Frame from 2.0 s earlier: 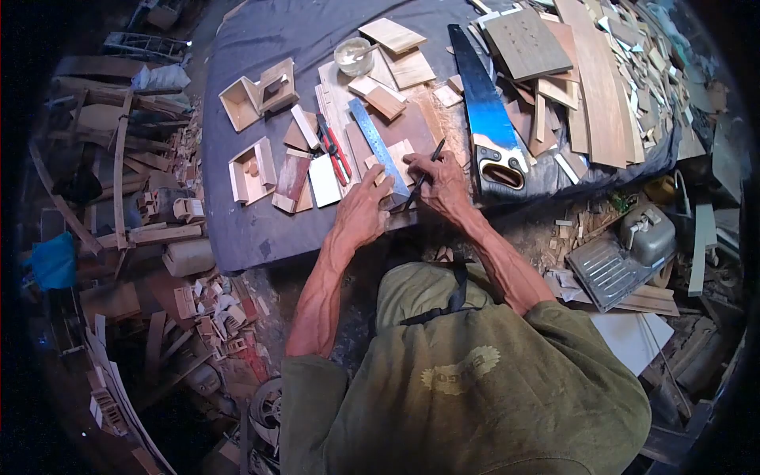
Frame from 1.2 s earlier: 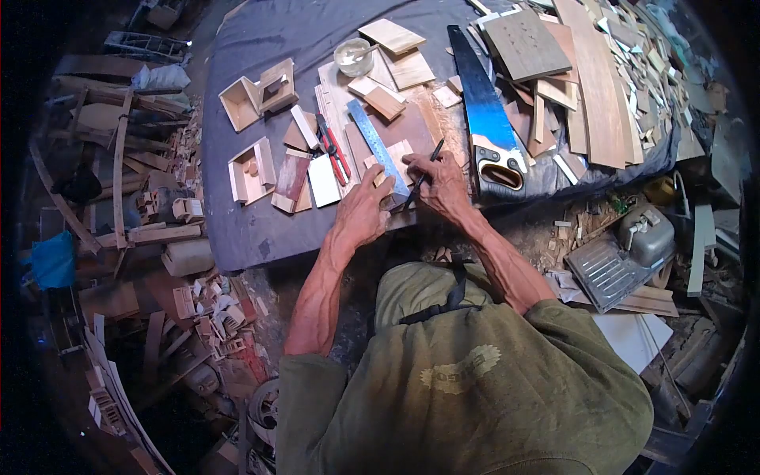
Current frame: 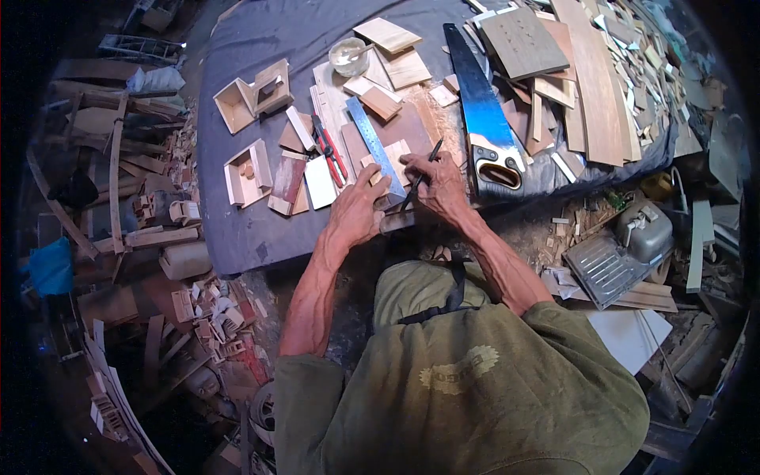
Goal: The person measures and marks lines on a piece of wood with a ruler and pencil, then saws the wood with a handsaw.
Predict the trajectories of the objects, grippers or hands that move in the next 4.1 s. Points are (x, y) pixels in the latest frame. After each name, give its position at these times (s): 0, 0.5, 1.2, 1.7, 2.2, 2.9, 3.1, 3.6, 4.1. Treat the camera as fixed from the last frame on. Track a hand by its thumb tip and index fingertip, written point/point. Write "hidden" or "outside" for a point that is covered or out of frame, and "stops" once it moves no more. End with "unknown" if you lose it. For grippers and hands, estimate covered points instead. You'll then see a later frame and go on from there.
metal try square ruler: (375, 148) (375, 149) (375, 149) (372, 148) (371, 148) (373, 149) (374, 149) (372, 150) (334, 139)
black pencil: (422, 176) (438, 168) (441, 149) (411, 151) (407, 150) (423, 197) (436, 196) (425, 175) (459, 141)
left hand: (374, 214)/(388, 179) (373, 214)/(386, 180) (373, 214)/(386, 179) (372, 214)/(385, 179) (373, 213)/(385, 180) (372, 210)/(386, 181) (372, 212)/(385, 180) (371, 213)/(379, 177) (339, 190)/(329, 153)
right hand: (420, 177)/(409, 165) (429, 161)/(422, 149) (428, 145)/(421, 148) (400, 151)/(399, 149) (395, 152)/(395, 148) (414, 192)/(414, 190) (422, 190)/(420, 189) (421, 170)/(413, 155) (447, 146)/(454, 155)

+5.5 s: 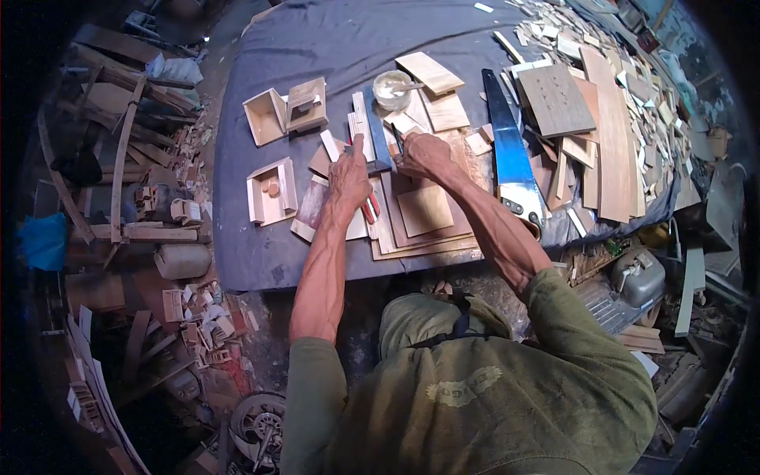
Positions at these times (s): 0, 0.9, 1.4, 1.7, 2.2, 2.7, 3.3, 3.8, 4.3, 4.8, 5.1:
metal try square ruler: (378, 142) (379, 145) (381, 145) (383, 142) (383, 142) (383, 142) (383, 142) (377, 142) (354, 156) stops
black pencil: (398, 141) (394, 157) (414, 180) (414, 180) (414, 180) (414, 180) (414, 180) (414, 180) (414, 180) (414, 180) (412, 165)
pale square wood piece: (425, 210) (425, 210) (423, 212) (423, 209) (437, 214) (439, 215) (441, 217) (441, 216) (437, 223) stops
small brown wood block: (431, 150) (431, 150) (431, 150) (431, 150) (431, 150) (431, 150) (431, 150) (431, 150) (431, 150) (397, 149) (390, 157)
left hand: (361, 178)/(360, 138) (374, 207)/(350, 189) (372, 189)/(370, 176) (396, 206)/(386, 195) (414, 215)/(401, 195) (418, 212)/(394, 190) (399, 186)/(387, 177) (368, 177)/(371, 168) (346, 196)/(347, 183) (399, 203)/(388, 184) (399, 201)/(385, 177)
right hand: (402, 155)/(413, 152) (387, 171)/(407, 164) (430, 211)/(436, 187) (447, 204)/(464, 179) (461, 211)/(479, 187) (464, 211)/(478, 189) (462, 213)/(476, 188) (461, 213)/(474, 188) (454, 187)/(465, 163) (393, 159)/(414, 152) (407, 176)/(424, 172)

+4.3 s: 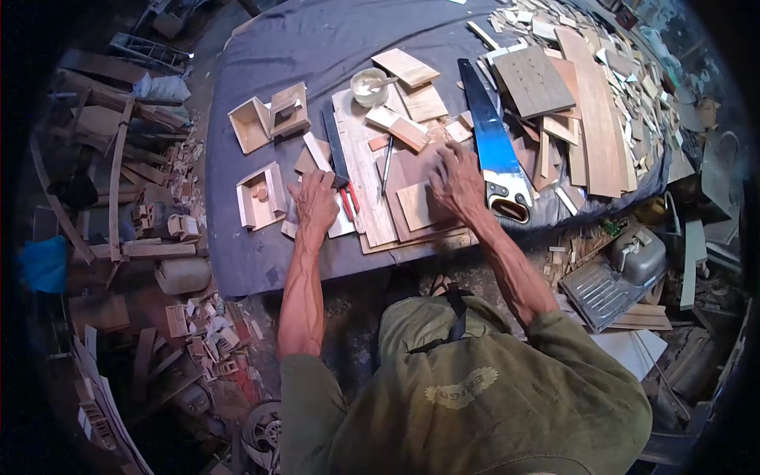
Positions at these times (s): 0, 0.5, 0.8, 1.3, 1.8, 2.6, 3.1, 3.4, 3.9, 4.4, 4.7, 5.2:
black pencil: (387, 166) (387, 166) (387, 153) (370, 159) (367, 158) (362, 179) stops
pale square wood piece: (422, 205) (422, 205) (422, 205) (422, 205) (424, 205) (422, 207) (440, 203) (436, 204) (444, 195) (436, 206) (443, 202) (449, 196)
large handsaw with black handle: (494, 142) (494, 142) (494, 142) (494, 142) (494, 142) (494, 142) (493, 149) (490, 146) (495, 151) (516, 197) (504, 223) (486, 254)
small brown wood block: (410, 134) (373, 141) (368, 150) (357, 154) stops
left hand: (330, 193)/(331, 180) (382, 195)/(370, 177) (382, 193)/(367, 171) (376, 177)/(355, 163) (378, 173)/(348, 159) (454, 176)/(458, 172) (443, 201)/(426, 170) (440, 230)/(429, 184) (470, 198)/(461, 173) (445, 193)/(437, 169) (439, 187)/(434, 179) (434, 178)/(430, 167)
right hand: (434, 174)/(443, 150) (373, 152)/(393, 144) (387, 168)/(405, 163) (397, 177)/(388, 168) (430, 208)/(431, 185) (506, 154)/(462, 130) (507, 225)/(516, 200) (503, 230)/(499, 211) (512, 201)/(525, 202) (538, 278)/(536, 291) (521, 322)/(520, 332) (495, 357)/(497, 363)

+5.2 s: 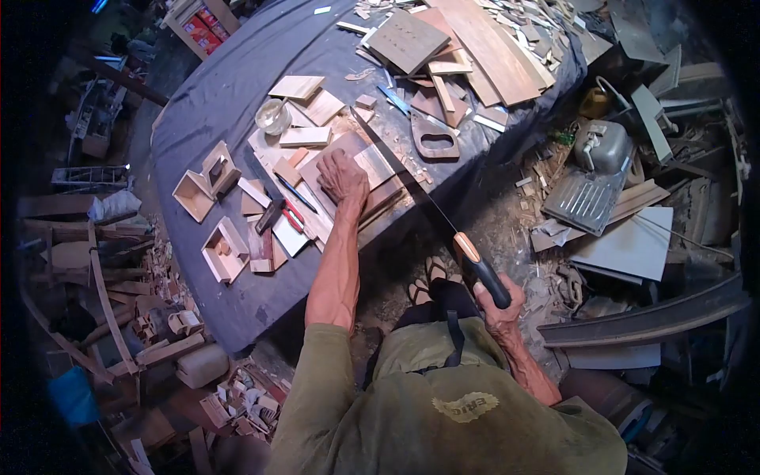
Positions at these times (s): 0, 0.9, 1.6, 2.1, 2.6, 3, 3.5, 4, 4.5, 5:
pale square wood piece: (370, 169) (380, 159) stops
large handsaw with black handle: (433, 204) (429, 217) (436, 221) (434, 218) (434, 226) (423, 215) (430, 219) (445, 204) (438, 216) (446, 228)
left hand: (350, 160)/(343, 153) (366, 155)/(360, 149) stops
right hand: (476, 285)/(486, 292) (472, 293)/(483, 260) (484, 300)/(494, 268) (485, 298)/(493, 266) (488, 301)/(496, 269) (483, 288)/(491, 254) (491, 290)/(496, 256) (497, 282)/(506, 248) (496, 289)/(503, 255) (502, 301)/(508, 266)

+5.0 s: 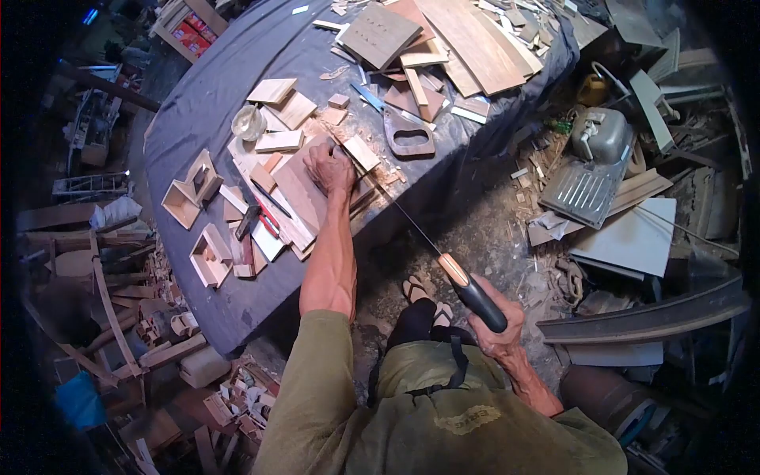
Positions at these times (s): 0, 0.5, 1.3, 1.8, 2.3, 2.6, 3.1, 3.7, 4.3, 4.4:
large handsaw with black handle: (419, 229) (400, 213) (395, 206) (402, 224) (408, 231) (411, 239) (412, 237) (384, 204) (398, 218) (383, 203)
right hand: (470, 311)/(476, 274) (454, 291)/(456, 254) (443, 288)/(447, 248) (449, 309)/(454, 270) (454, 320)/(460, 282) (458, 323)/(466, 286) (462, 321)/(466, 284) (439, 290)/(440, 252) (453, 305)/(452, 266) (440, 290)/(438, 251)

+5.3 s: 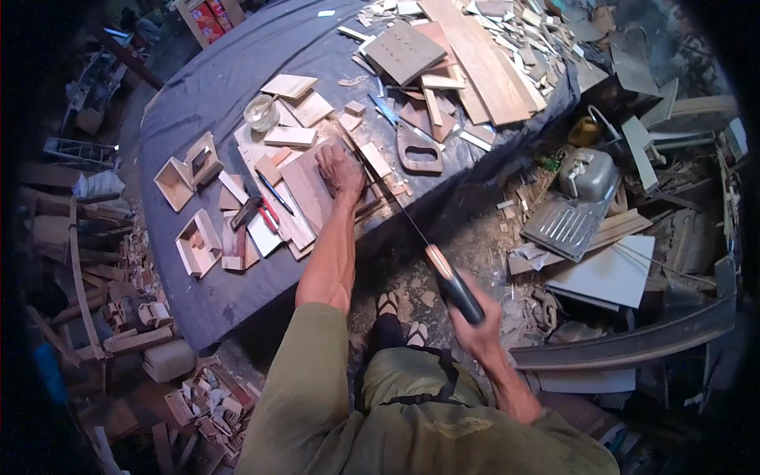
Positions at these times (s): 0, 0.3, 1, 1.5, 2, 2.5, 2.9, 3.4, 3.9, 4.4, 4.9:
large handsaw with black handle: (412, 222) (407, 213) (405, 214) (404, 210) (426, 241) (429, 238) (427, 234) (401, 206) (409, 217) (426, 246) (425, 241)
right hand: (455, 306)/(460, 272) (447, 300)/(452, 263) (446, 297)/(451, 259) (444, 292)/(445, 257) (467, 321)/(472, 287) (471, 319)/(477, 285) (470, 316)/(475, 281) (441, 286)/(442, 251) (450, 300)/(455, 264) (463, 326)/(469, 293) (464, 322)/(471, 288)

